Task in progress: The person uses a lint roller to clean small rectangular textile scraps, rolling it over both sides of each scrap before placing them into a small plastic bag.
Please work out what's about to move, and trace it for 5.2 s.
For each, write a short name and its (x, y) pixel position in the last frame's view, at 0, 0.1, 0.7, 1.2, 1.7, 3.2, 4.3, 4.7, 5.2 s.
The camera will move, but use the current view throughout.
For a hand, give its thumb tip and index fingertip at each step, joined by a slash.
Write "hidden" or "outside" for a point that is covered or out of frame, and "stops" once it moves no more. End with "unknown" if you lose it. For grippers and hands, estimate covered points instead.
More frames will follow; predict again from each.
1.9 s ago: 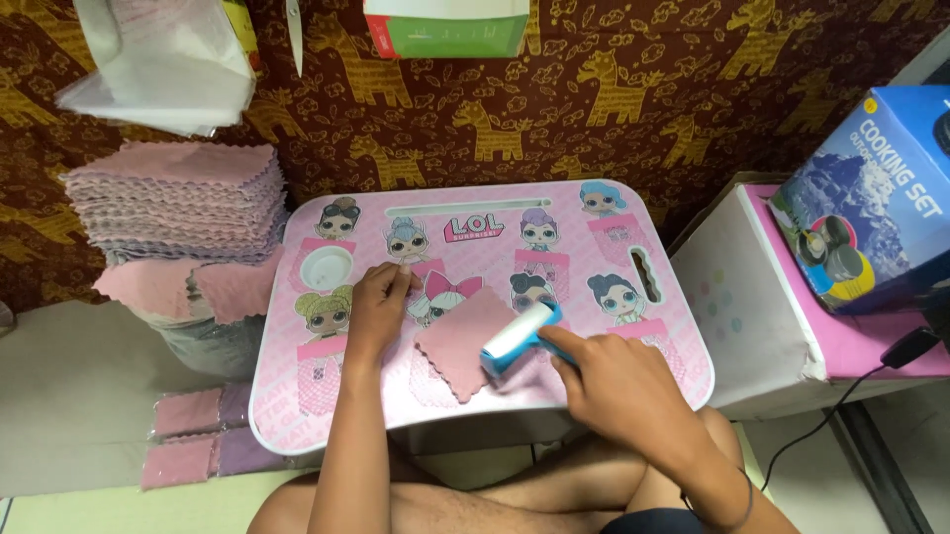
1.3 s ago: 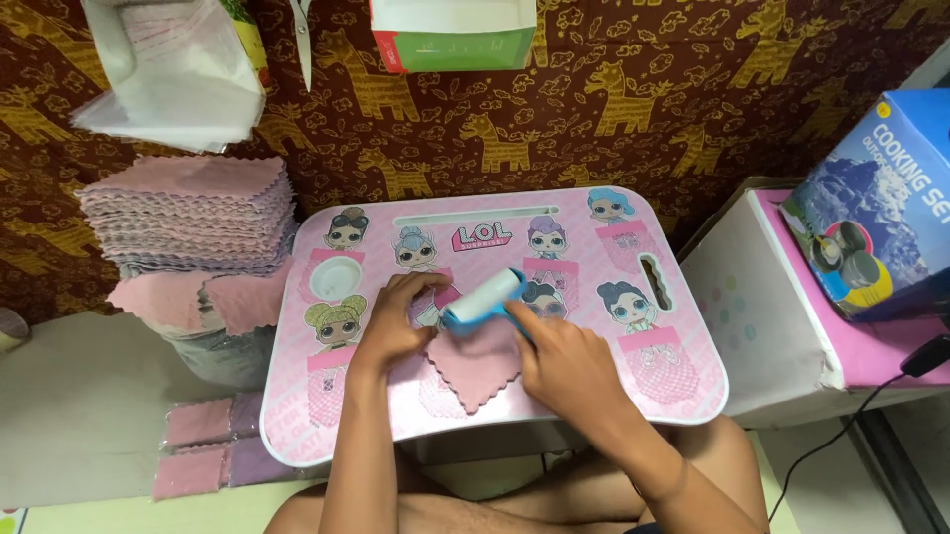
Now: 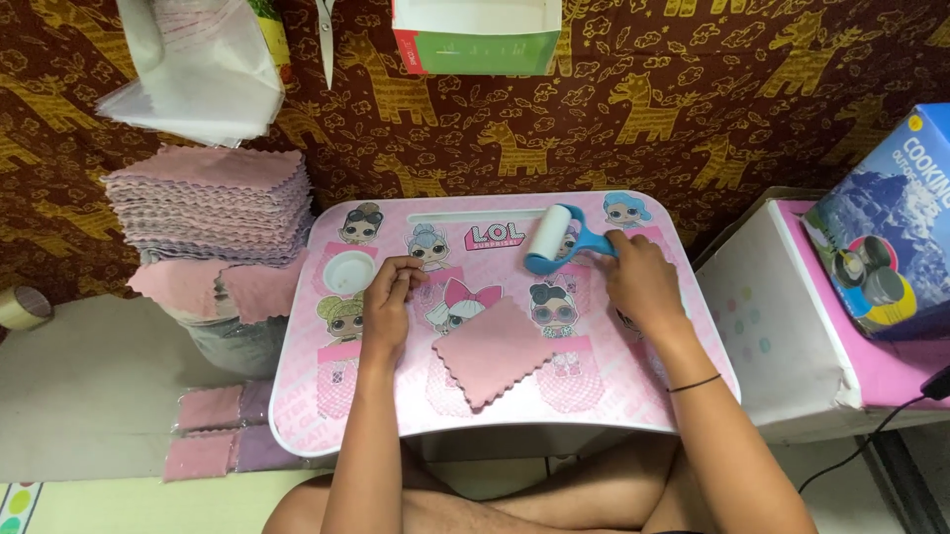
blue-handled lint roller: (567, 240) (573, 240) (582, 240) (582, 240) (582, 240) (574, 326) (513, 345) (565, 328) (470, 343)
pink cloth scrap with zigzag edges: (493, 352) (493, 352) (483, 360) (477, 298) (491, 349) (498, 345) (489, 357) stops
left hand: (404, 277)/(424, 265) (404, 275)/(424, 265) (408, 276)/(428, 269) (408, 278)/(431, 272) (442, 302)/(451, 283) (458, 321)/(461, 307) (445, 308)/(452, 305) (450, 302)/(453, 308) (421, 271)/(448, 287)
right hand: (609, 260)/(608, 238) (614, 264)/(617, 242) (482, 345)/(465, 312) (493, 298)/(485, 285) (577, 281)/(577, 264) (592, 322)/(627, 340) (525, 334)/(555, 346) (581, 311)/(610, 326) (481, 330)/(511, 342)

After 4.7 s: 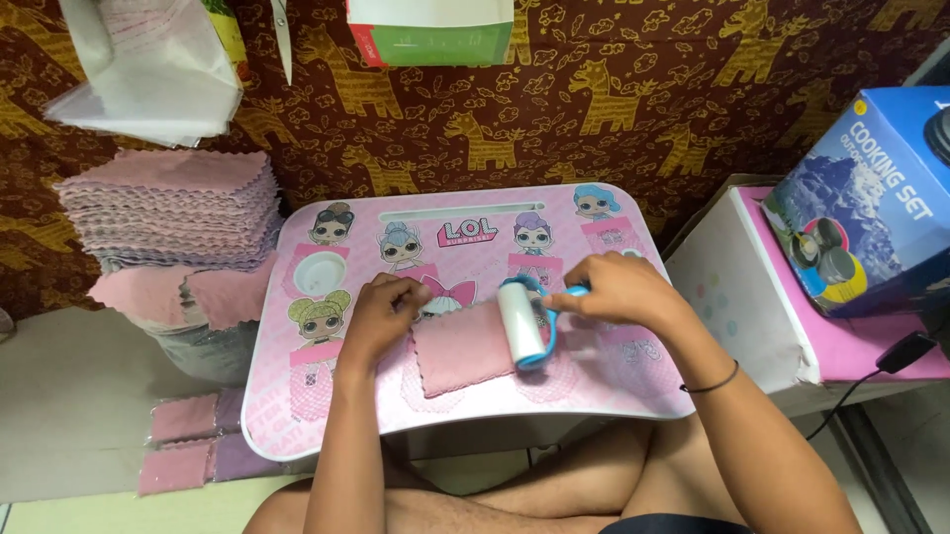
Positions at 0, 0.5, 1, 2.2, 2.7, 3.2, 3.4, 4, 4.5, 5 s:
blue-handled lint roller: (537, 319) (444, 339) (531, 317) (504, 303) (566, 264) (570, 257) stops
pink cloth scrap with zigzag edges: (465, 347) (465, 347) (465, 347) (486, 352) (473, 329) (464, 332) (459, 335) (445, 295) (459, 302) (462, 324)
left hand: (424, 299)/(428, 305) (393, 269)/(421, 284) (422, 279)/(434, 298) (439, 314)/(436, 299) (428, 309)/(441, 297) (445, 325)/(434, 311) (439, 326)/(425, 309) (429, 300)/(417, 309) (437, 309)/(421, 319) (423, 323)/(451, 304)
right hand: (553, 302)/(583, 315) (454, 325)/(486, 335) (544, 306)/(577, 321) (525, 294)/(534, 307) (593, 245)/(592, 245) (479, 335)/(510, 317) (476, 338)/(499, 312) (460, 299)/(458, 276) (483, 298)/(468, 283) (501, 311)/(474, 315)

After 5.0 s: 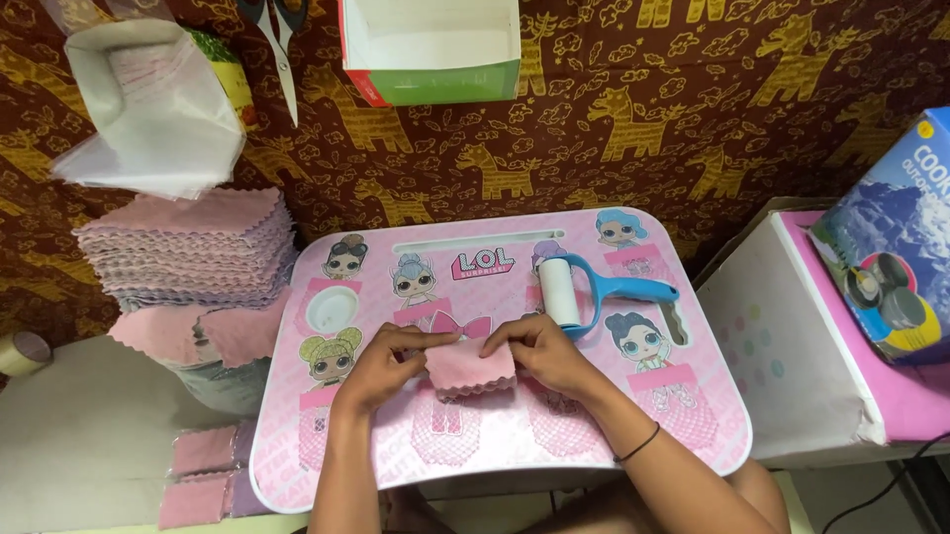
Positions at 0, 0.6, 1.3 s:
left hand: (431, 363)/(460, 344) (442, 362)/(455, 334) (425, 347)/(439, 333)
right hand: (511, 352)/(483, 357) (519, 357)/(488, 367) (633, 282)/(630, 259)

